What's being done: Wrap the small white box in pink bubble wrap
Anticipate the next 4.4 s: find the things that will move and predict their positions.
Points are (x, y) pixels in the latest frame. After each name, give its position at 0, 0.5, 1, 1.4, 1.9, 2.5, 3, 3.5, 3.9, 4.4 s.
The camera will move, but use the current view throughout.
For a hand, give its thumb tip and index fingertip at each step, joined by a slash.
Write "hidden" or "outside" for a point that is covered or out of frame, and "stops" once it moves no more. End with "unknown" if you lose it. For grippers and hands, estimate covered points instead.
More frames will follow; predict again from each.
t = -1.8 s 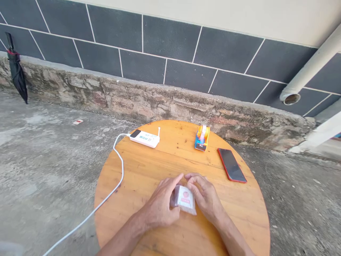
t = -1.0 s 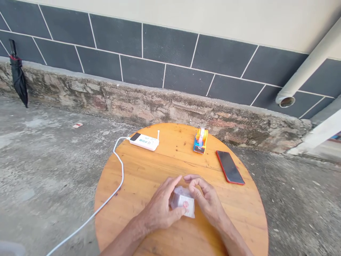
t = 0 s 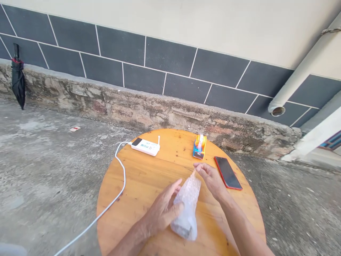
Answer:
pink bubble wrap sheet: (186, 210) (184, 208) (184, 208) (186, 210) (191, 208) (193, 200) (193, 200) (183, 199) (180, 198) (181, 220)
small white box with red logo: (183, 224) (182, 221) (186, 214) stops
left hand: (182, 204)/(181, 180) (175, 191)/(177, 178) (175, 191)/(176, 178) (179, 186)/(179, 181) (181, 176)/(182, 181) (177, 169)/(177, 176) (181, 174)/(172, 183) (166, 182)/(169, 175) (164, 182)/(170, 167) (164, 182)/(169, 167)
right hand: (197, 166)/(198, 173) (195, 159)/(194, 165) (186, 186)/(194, 191) (201, 186)/(203, 194) (207, 187)/(210, 194) (211, 185)/(216, 192) (206, 182)/(197, 179) (190, 184)/(185, 173) (198, 208)/(190, 197) outside

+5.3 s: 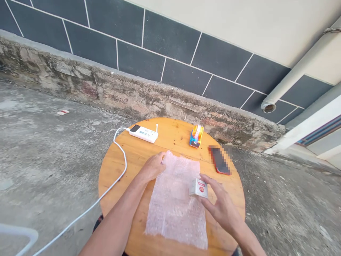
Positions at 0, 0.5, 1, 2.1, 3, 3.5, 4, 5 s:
small white box with red logo: (199, 188) (221, 196) (222, 198) (222, 198) (222, 198) (222, 198) (199, 188) (180, 190)
left hand: (163, 166)/(168, 155) (163, 166)/(168, 155) (166, 162)/(169, 154) (170, 217)/(176, 219) (163, 222)/(171, 220) (150, 204)/(153, 204) (154, 203)/(157, 206) (154, 210)/(162, 207)
right hand: (202, 196)/(201, 177) (220, 207)/(217, 190) (190, 212)/(187, 195) (189, 199)/(179, 188) (216, 247)/(213, 233) (231, 224)/(237, 208) (200, 197)/(202, 181) (183, 200)/(181, 178)

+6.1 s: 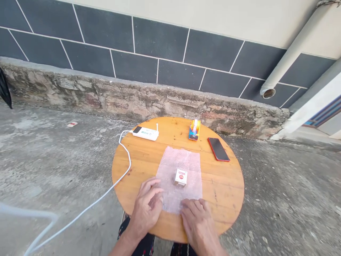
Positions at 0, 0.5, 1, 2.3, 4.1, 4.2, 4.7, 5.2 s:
left hand: (158, 198)/(164, 194) (169, 199)/(176, 202) (167, 201)/(175, 206) unknown
right hand: (187, 211)/(181, 214) (190, 195)/(188, 186) (187, 182)/(185, 165) unknown

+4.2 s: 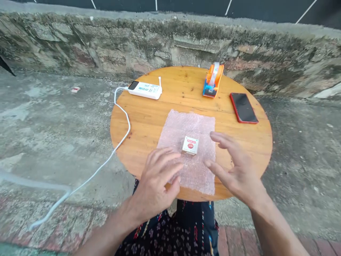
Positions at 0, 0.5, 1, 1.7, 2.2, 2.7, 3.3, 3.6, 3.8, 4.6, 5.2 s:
pink bubble wrap sheet: (187, 150) (187, 150) (187, 149) (193, 137) (191, 136) (193, 139) (189, 137) (190, 137) (192, 137) (193, 137) (196, 134)
left hand: (177, 175)/(187, 166) (173, 181)/(180, 181) (177, 172)/(183, 177) (180, 135)/(186, 138) (187, 139)/(186, 142) (186, 144)/(188, 145) (164, 144)/(166, 141) (157, 153)/(155, 149) (163, 150)/(160, 147) (177, 144)/(172, 147) (183, 137)/(181, 147)
right hand: (211, 162)/(214, 136) (194, 152)/(192, 134) (204, 151)/(204, 135) (209, 146)/(212, 135) (210, 146)/(213, 135) (218, 151)/(219, 140) (196, 154)/(188, 155) (196, 154)/(188, 153) (195, 154)/(188, 155) (195, 156)/(185, 152) (195, 154)/(187, 150)

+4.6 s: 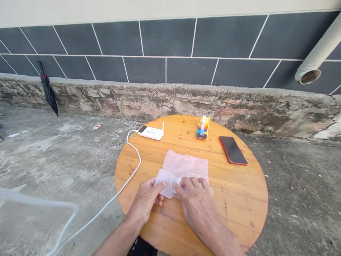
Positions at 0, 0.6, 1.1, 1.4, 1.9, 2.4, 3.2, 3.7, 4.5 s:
pink bubble wrap sheet: (184, 176) (185, 173) (192, 173) (194, 173) (193, 175) (193, 183) (191, 181) (190, 179) (186, 174)
small white box with red logo: (178, 186) (179, 187) (185, 187) (186, 190) (187, 193) (185, 190) (185, 189) (186, 190) hidden
left hand: (169, 182)/(166, 185) (174, 175)/(172, 185) (181, 176)/(178, 186) (185, 186)/(186, 194) (176, 202)/(193, 199) (177, 198)/(187, 204) (175, 196)/(183, 204) (175, 196)/(185, 205) (176, 196)/(187, 204)
right hand: (185, 196)/(176, 191) (185, 193)/(178, 188) (188, 194)/(185, 171) (192, 195)/(190, 169) (194, 200)/(187, 173) (220, 209)/(220, 200) (200, 192)/(199, 200) (198, 193)/(199, 200) (186, 183)/(184, 192)

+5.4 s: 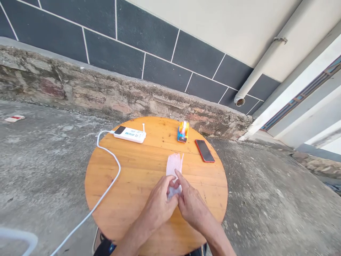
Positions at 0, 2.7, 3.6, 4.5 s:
pink bubble wrap sheet: (174, 174) (176, 175) (177, 182) (175, 183)
left hand: (171, 197)/(178, 184) (171, 191)/(179, 188) (177, 191)/(181, 191) (171, 186)/(184, 183)
right hand: (181, 197)/(176, 171) (180, 175)/(176, 179) (184, 203)/(178, 188) (181, 200)/(176, 190)

